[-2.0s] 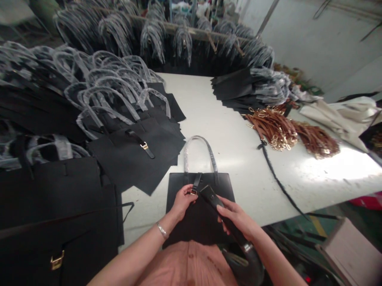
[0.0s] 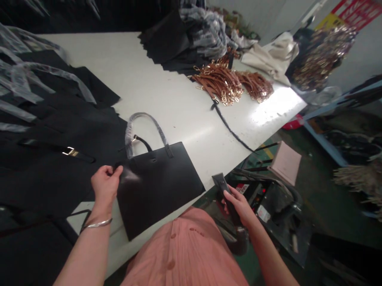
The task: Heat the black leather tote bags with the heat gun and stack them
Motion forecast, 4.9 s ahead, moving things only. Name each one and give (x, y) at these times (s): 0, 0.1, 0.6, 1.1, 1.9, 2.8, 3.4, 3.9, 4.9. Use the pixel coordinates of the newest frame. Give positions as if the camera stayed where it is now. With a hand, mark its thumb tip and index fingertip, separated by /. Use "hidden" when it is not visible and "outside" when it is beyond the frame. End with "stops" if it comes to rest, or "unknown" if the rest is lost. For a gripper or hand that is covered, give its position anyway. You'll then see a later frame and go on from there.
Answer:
black leather tote panel with handle and buckle strap: (158, 188) (151, 188) (162, 190) (173, 181) (169, 180) stops
black heat gun with hose: (228, 199) (228, 197) (230, 187) (202, 175) (187, 168) (180, 165) (176, 164) (174, 163) (194, 151)
left hand: (121, 168)/(113, 174) (114, 162)/(102, 170) (167, 140)/(162, 141) (170, 182)/(173, 176) (171, 182)/(173, 175) (171, 186)/(177, 181) (171, 185)/(176, 179) stops
right hand: (224, 191)/(224, 184) (223, 190)/(224, 183) (226, 179)/(227, 173) (195, 168)/(193, 164) (178, 159)/(177, 159) unknown

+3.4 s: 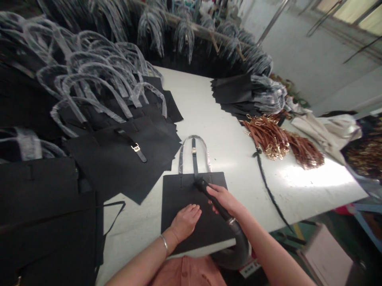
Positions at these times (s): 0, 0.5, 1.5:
black heat gun with hose: (213, 199) (211, 197) (234, 194)
right hand: (206, 184)/(205, 182) (205, 183)/(201, 184) (232, 178)/(227, 182)

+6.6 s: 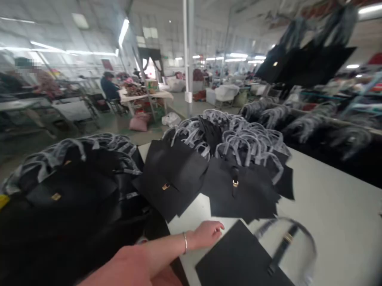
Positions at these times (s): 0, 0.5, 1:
left hand: (220, 233)/(224, 231) (163, 193)/(164, 191) (157, 158)/(149, 159)

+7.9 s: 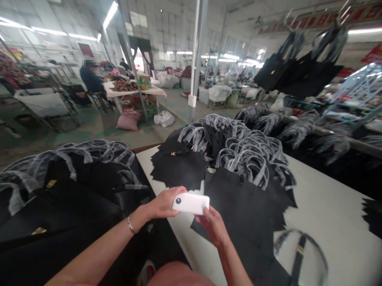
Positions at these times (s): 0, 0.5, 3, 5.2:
black leather tote panel with handle and buckle strap: (272, 274) (272, 274) hidden outside
small white handheld device: (191, 203) (195, 205) (161, 263) hidden
left hand: (179, 210)/(187, 194) (180, 207)/(193, 187) (165, 277)/(165, 262) (175, 260)/(171, 264)
right hand: (203, 207)/(198, 204) (206, 216)/(204, 207) unknown

